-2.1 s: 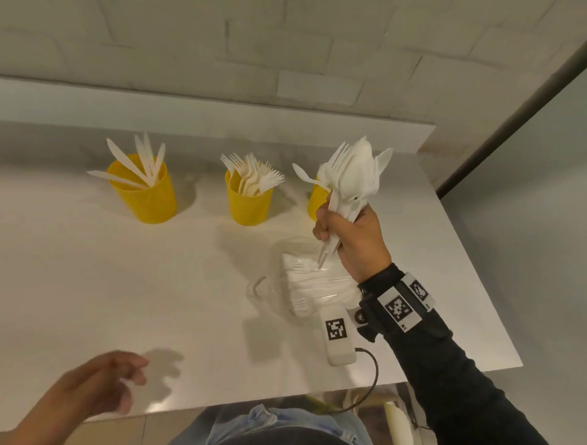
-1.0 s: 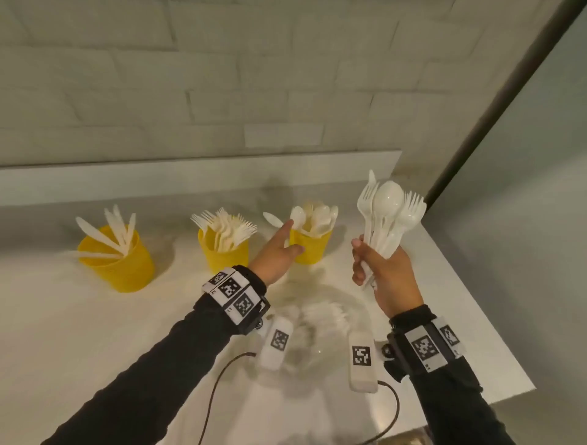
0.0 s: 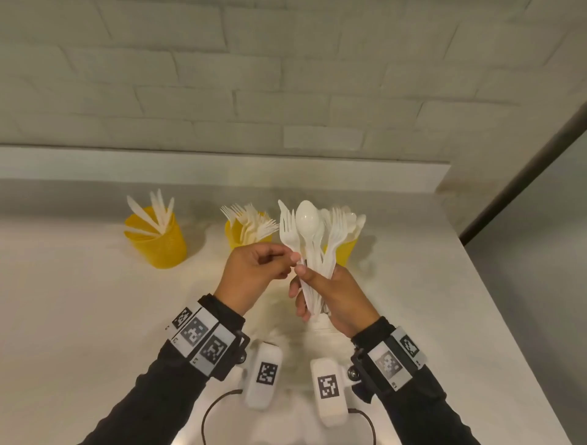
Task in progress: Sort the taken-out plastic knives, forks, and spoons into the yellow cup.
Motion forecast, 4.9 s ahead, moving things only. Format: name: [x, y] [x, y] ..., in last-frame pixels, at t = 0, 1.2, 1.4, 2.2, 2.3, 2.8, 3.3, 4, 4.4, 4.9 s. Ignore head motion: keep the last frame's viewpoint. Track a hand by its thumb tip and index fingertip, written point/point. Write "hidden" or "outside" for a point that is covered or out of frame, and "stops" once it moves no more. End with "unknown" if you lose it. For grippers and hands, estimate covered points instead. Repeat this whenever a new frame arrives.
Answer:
bunch of white plastic cutlery: [313, 248] [233, 239] [217, 235] [248, 242] [259, 245] [293, 237] [305, 233] [296, 242] [320, 244] [348, 245]
white plastic knife: hidden [200, 224] [135, 211] hidden hidden hidden hidden hidden hidden hidden
few white plastic forks: hidden hidden hidden [219, 242] [229, 245] [250, 225] [232, 218] hidden hidden hidden
few white plastic spoons: hidden hidden hidden hidden hidden hidden hidden [274, 235] [293, 241] [320, 240]
left hand: [296, 254]/[298, 255] [208, 240]/[208, 240] [136, 210]/[139, 203] [220, 247]/[222, 253] [230, 249]/[230, 254] [252, 226]/[252, 234] [241, 218]/[233, 213] [278, 243]/[283, 256] [301, 247]/[301, 261] [329, 246]/[332, 254]
right hand: [298, 265]/[289, 267] [214, 248]/[209, 247] [192, 246]/[190, 246] [230, 251]/[220, 248] [241, 255]/[232, 248] [269, 246]/[265, 242] [273, 255]/[292, 256] [294, 240]/[274, 255] [304, 248]/[295, 250] [336, 244]/[319, 251]

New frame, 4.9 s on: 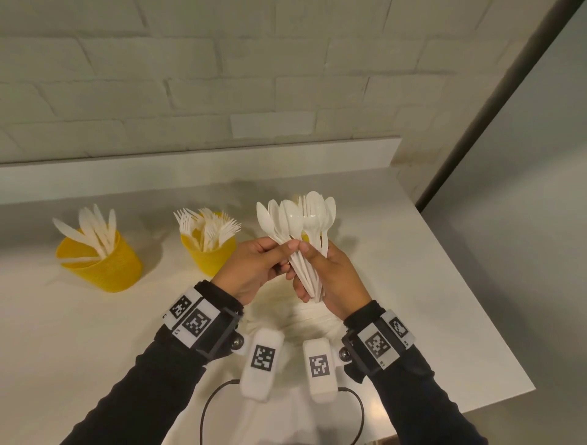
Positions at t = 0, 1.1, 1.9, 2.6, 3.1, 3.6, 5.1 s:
bunch of white plastic cutlery: [315, 237] [334, 231] [250, 244] [232, 247] [324, 237] [367, 240] hidden
white plastic spoon: hidden hidden [221, 256] [206, 255] [232, 204] hidden hidden
white plastic spoon: hidden hidden hidden [246, 244] [333, 239] [376, 240] hidden
left hand: [296, 242]/[300, 249] [312, 233]/[306, 229] [226, 274]/[227, 266] [223, 259]/[222, 261] [235, 210]/[238, 204] [302, 238]/[285, 210] unknown
right hand: [302, 239]/[286, 247] [340, 227]/[326, 236] [238, 255]/[241, 263] [227, 263]/[221, 262] [317, 246]/[307, 245] [353, 247]/[348, 248] unknown

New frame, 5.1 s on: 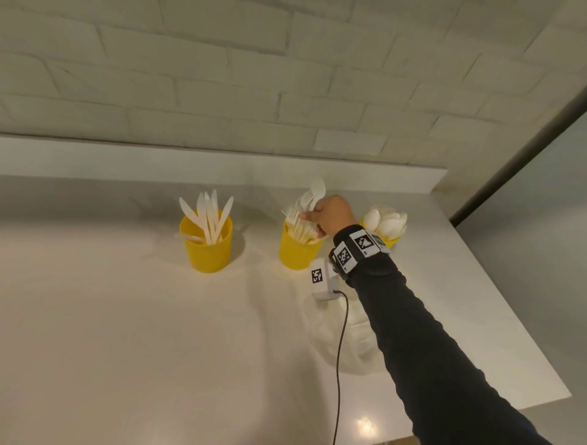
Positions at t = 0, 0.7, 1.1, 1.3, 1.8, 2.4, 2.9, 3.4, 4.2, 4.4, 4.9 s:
bunch of white plastic cutlery: [365, 325] [365, 325] [365, 325] [365, 325] [365, 325] [371, 313] [456, 229] [295, 256] [302, 264] [346, 256] [334, 253]
white plastic fork: hidden hidden hidden hidden hidden hidden hidden hidden [241, 193] [287, 194] hidden

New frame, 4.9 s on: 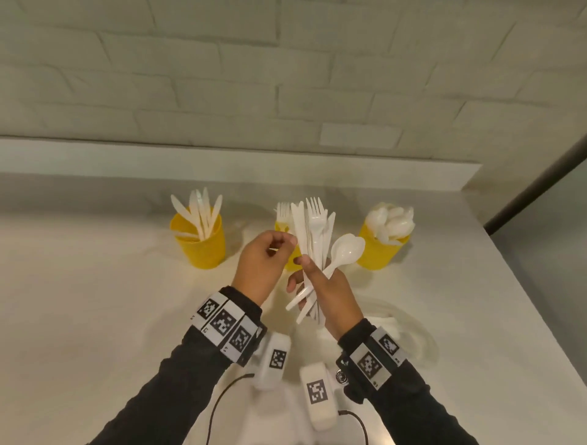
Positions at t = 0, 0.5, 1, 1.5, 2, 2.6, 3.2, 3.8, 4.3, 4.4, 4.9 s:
bunch of white plastic cutlery: [316, 257] [242, 263] [224, 257] [254, 246] [248, 240] [236, 247] [257, 244] [250, 243] [264, 249] [271, 247] [301, 259]
few white plastic knives: hidden [220, 253] [193, 250] [152, 189] [181, 215] hidden hidden hidden hidden hidden hidden
few white plastic knives: hidden hidden hidden hidden [225, 238] [215, 243] [185, 204] hidden hidden hidden hidden
white plastic knife: hidden hidden hidden hidden hidden hidden hidden [231, 249] [169, 194] [177, 205] hidden
white plastic fork: hidden hidden hidden hidden hidden hidden hidden hidden [250, 239] [261, 238] [283, 254]
left hand: [292, 238]/[293, 240] [224, 257]/[232, 264] [206, 265]/[214, 264] [162, 193]/[168, 193] [187, 206]/[183, 200] [222, 251]/[230, 253] [185, 209]/[178, 201] [239, 259]/[240, 259] [176, 200]/[170, 196] [187, 211]/[172, 203] [282, 257]/[282, 255]
right hand: [301, 255]/[292, 263] [235, 256]/[216, 276] [211, 258]/[200, 263] [239, 247]/[233, 262] [240, 236]/[227, 250] [230, 238]/[217, 254] [245, 245]/[245, 238] [241, 242]/[233, 256] [256, 249]/[247, 259] [259, 249]/[256, 258] [294, 254]/[276, 277]

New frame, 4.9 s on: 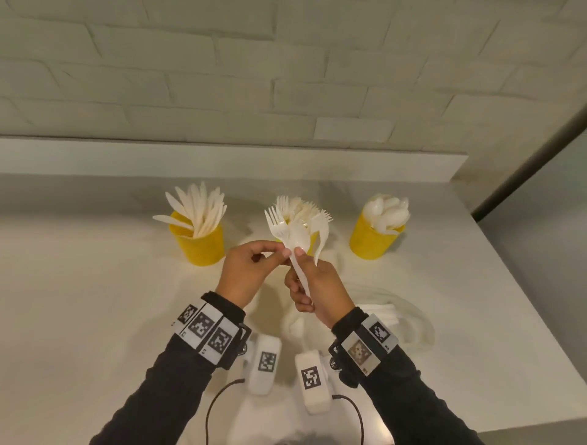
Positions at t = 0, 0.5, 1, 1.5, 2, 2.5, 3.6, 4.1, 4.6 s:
bunch of white plastic cutlery: [307, 250] [364, 251] [404, 222] hidden hidden hidden hidden hidden hidden
white plastic fork: [288, 246] [299, 201] hidden hidden hidden hidden hidden hidden hidden
bunch of white plastic cutlery: [378, 314] [378, 314] [378, 314] [378, 314] [378, 314] [378, 314] [392, 275] [445, 242] [278, 259]
left hand: [288, 249]/[288, 247] [296, 207]/[291, 206] [260, 239]/[258, 238] unknown
right hand: [299, 246]/[282, 269] [348, 250]/[345, 260] [397, 233]/[389, 245] unknown

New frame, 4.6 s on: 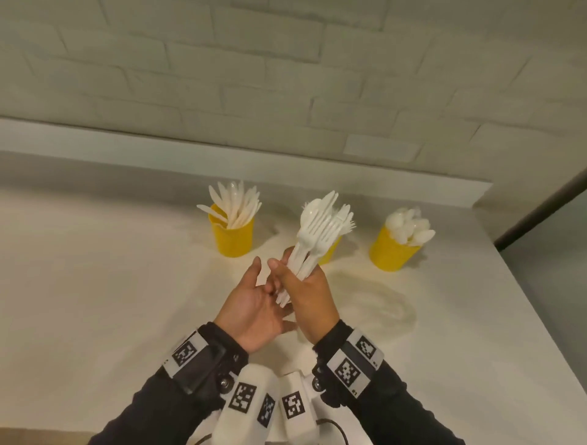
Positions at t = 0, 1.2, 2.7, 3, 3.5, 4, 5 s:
bunch of white plastic cutlery: [314, 240] [378, 254] [306, 246] [316, 242] [370, 256] [469, 268] [392, 253]
few white plastic knives: hidden hidden [191, 166] [224, 201] hidden hidden hidden
white plastic fork: hidden hidden hidden hidden [352, 250] [455, 266] [315, 199]
left hand: [262, 255]/[298, 254] [314, 200]/[310, 193] [203, 172]/[209, 176] [226, 208]/[206, 184] [343, 258]/[346, 254] [419, 203]/[413, 200] [320, 200]/[314, 203]
right hand: [270, 262]/[279, 271] [369, 257]/[363, 270] [293, 252]/[285, 260] [299, 253]/[303, 259] [346, 259]/[348, 266] [451, 268]/[453, 274] [395, 259]/[389, 267]

